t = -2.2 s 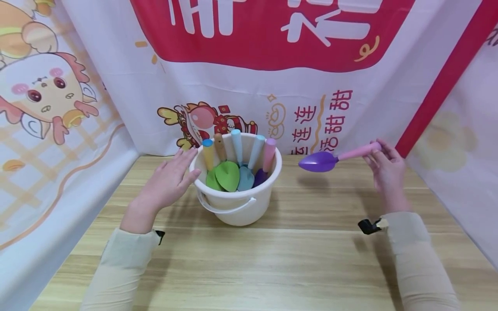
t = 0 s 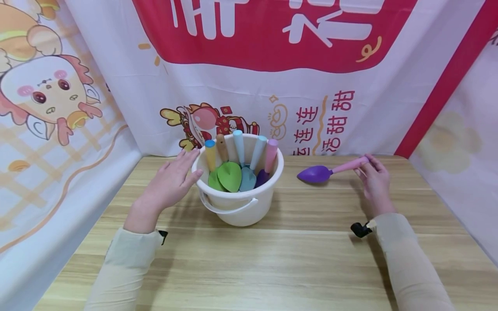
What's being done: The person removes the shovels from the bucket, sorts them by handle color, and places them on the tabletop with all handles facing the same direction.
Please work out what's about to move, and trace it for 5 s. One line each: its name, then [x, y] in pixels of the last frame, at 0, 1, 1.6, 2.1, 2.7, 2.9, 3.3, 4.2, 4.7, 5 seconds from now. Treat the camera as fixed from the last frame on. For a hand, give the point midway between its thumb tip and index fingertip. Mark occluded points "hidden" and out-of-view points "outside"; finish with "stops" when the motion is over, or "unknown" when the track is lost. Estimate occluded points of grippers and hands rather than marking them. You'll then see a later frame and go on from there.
right hand: [359, 157] [356, 161] [356, 167] [358, 168] [367, 164] [371, 160] [372, 148] [341, 136] [320, 130] [306, 129]

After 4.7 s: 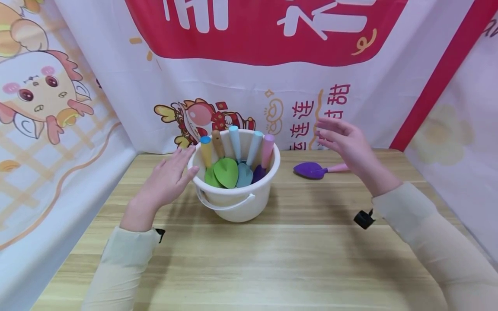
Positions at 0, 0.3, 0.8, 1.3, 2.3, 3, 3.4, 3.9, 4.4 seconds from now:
purple shovel with pink handle: [265, 162] [265, 162] [265, 162] [265, 162] [264, 162] [260, 164] [261, 162] [267, 158] [269, 152]
right hand: [315, 125] [301, 124] [284, 129] [272, 133] [261, 142] [255, 145] [259, 141] [265, 132] [271, 126]

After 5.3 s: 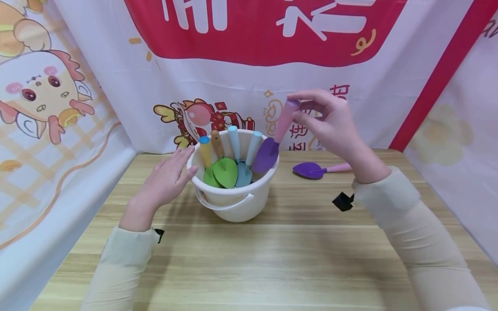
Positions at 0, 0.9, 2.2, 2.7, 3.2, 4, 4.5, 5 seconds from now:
purple shovel with pink handle: [276, 142] [292, 127] [324, 129] [338, 135] [350, 144] [369, 151] [376, 160] [378, 168]
right hand: [288, 108] [313, 89] [364, 98] [379, 110] [390, 124] [411, 134] [413, 144] [415, 153]

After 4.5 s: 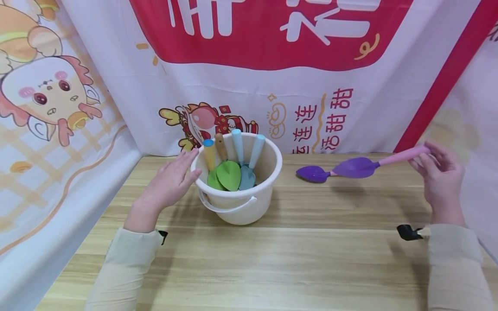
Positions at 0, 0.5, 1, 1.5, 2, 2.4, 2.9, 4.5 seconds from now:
purple shovel with pink handle: [380, 163] [380, 171] [383, 175] stops
right hand: [418, 147] [419, 156] [421, 161] [421, 165] [421, 168] [419, 169] [414, 168] [410, 175]

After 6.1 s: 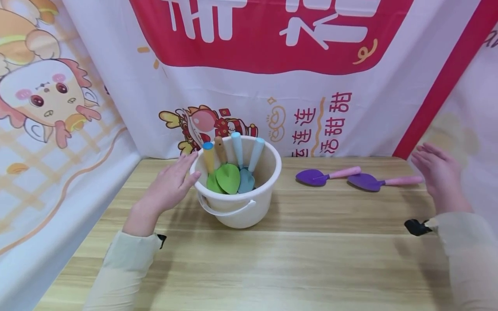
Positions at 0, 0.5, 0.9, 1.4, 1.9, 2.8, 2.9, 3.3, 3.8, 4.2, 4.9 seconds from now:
right hand: [417, 148] [387, 133] [354, 122] [315, 118] [285, 121] [257, 138] [256, 139] [255, 142] [252, 145] [249, 146] [255, 143]

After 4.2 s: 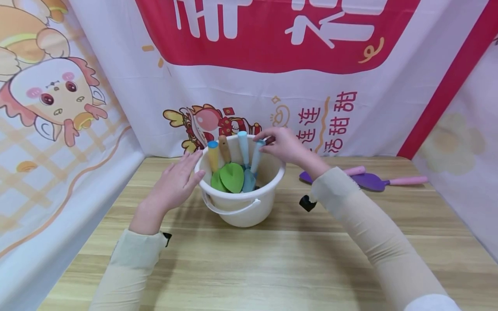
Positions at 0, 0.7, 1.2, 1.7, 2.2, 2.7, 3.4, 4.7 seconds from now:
light blue shovel with rounded blade: [254, 168] [260, 165] [264, 161] [267, 156] [269, 155] [276, 151] [298, 141] [333, 153]
right hand: [253, 145] [259, 142] [266, 137] [273, 131] [281, 129] [297, 129] [332, 115] [381, 131]

